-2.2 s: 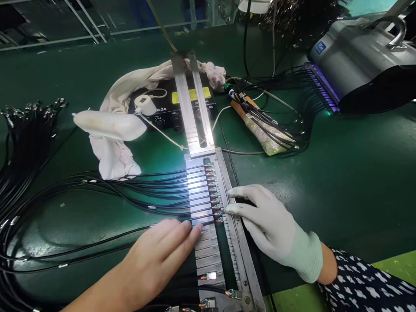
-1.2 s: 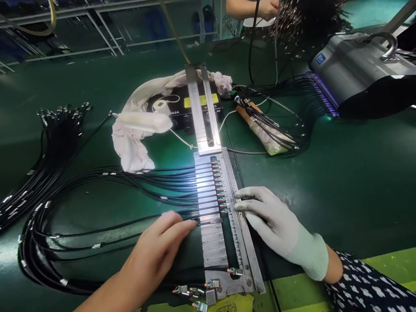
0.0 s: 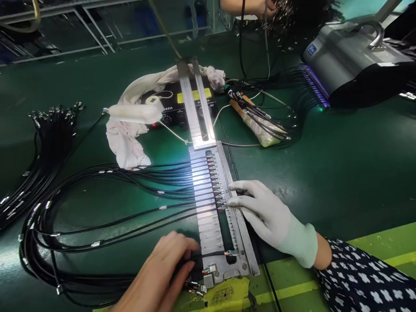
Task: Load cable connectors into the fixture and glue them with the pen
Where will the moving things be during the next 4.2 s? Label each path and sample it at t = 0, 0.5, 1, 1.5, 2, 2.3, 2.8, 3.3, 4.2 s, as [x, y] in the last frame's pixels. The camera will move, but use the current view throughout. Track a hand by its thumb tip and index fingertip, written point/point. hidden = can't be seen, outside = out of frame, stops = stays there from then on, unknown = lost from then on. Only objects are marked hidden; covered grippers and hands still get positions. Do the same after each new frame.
black cable with connector: [188, 257] [140, 234] [142, 225] [146, 236] hidden hidden hidden hidden hidden
black cable with connector: hidden hidden hidden [173, 236] [130, 248] [143, 238] [150, 233] [150, 230] hidden
left hand: [190, 261]/[200, 253] [180, 232]/[197, 220] [183, 233]/[204, 214] [180, 267]/[193, 252] [184, 240]/[203, 230] [190, 234]/[208, 223] [188, 239]/[208, 224] [197, 242]/[218, 222] [146, 294]/[154, 300]
right hand: [245, 208]/[229, 206] [242, 203]/[228, 202] [242, 201]/[229, 201] [242, 209]/[230, 209] [243, 209]/[229, 209] [243, 206]/[231, 206] [244, 205]/[231, 205] [244, 205]/[232, 206] [244, 218]/[235, 218]

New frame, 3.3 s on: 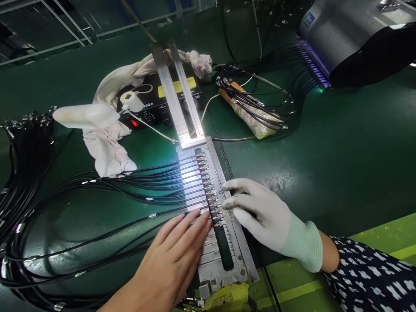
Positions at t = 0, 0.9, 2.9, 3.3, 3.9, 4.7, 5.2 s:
black cable with connector: hidden outside hidden hidden outside [122, 291] [119, 274]
left hand: [190, 253]/[211, 230] outside unknown
right hand: [239, 209]/[225, 210] [239, 223]/[229, 223] [223, 226]/[219, 211] [253, 239]/[232, 240] [248, 237]/[231, 237] [246, 235]/[230, 238] [247, 231]/[231, 233]

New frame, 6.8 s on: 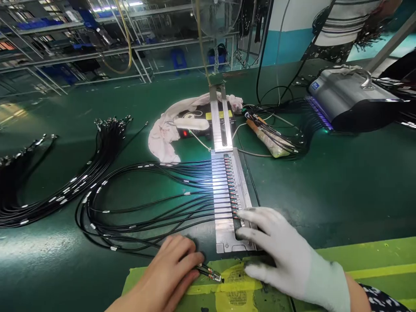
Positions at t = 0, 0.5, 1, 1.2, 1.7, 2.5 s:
black cable with connector: [195, 266] [174, 253] [153, 239] [163, 234] [172, 223] [179, 226]

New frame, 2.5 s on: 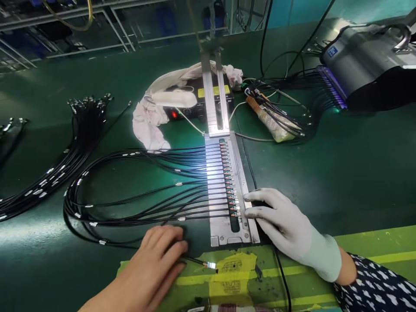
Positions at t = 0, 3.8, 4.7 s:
glue dispensing pen: [261, 101] outside [297, 142]
tape-wrapped pen holder: [270, 123] [274, 168] [264, 105]
left hand: [179, 258]/[190, 252] [266, 195]/[265, 177] [211, 138]/[206, 140]
right hand: [261, 215]/[246, 216] outside [264, 140]/[258, 141]

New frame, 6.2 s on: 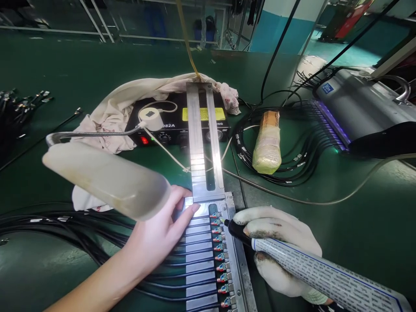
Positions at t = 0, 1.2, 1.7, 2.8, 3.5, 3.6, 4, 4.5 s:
glue dispensing pen: [318, 271] [325, 279] [317, 276] [321, 276] [327, 294] [327, 297] [330, 300] [329, 294]
right hand: [256, 245]/[245, 235] [263, 256]/[253, 243] [264, 249]/[248, 243] [262, 249]/[250, 240] [267, 268]/[253, 255] [270, 271]/[254, 259] [271, 272]/[256, 263] [267, 264]/[254, 253]

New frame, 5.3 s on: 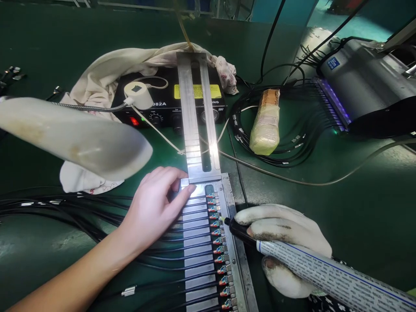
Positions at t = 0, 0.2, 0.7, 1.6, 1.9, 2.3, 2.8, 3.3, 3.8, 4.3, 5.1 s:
glue dispensing pen: [322, 274] [323, 273] [324, 277] [321, 269] [336, 296] [329, 289] [329, 293] [327, 289] outside [329, 307] [330, 305]
right hand: [262, 249]/[249, 238] [264, 250]/[250, 237] [265, 253]/[253, 243] [261, 245]/[251, 235] [275, 277]/[261, 253] [266, 258]/[253, 250] [270, 264]/[256, 255] [267, 261]/[255, 253] [290, 308]/[266, 273] [273, 284]/[259, 265] [274, 293]/[260, 270]

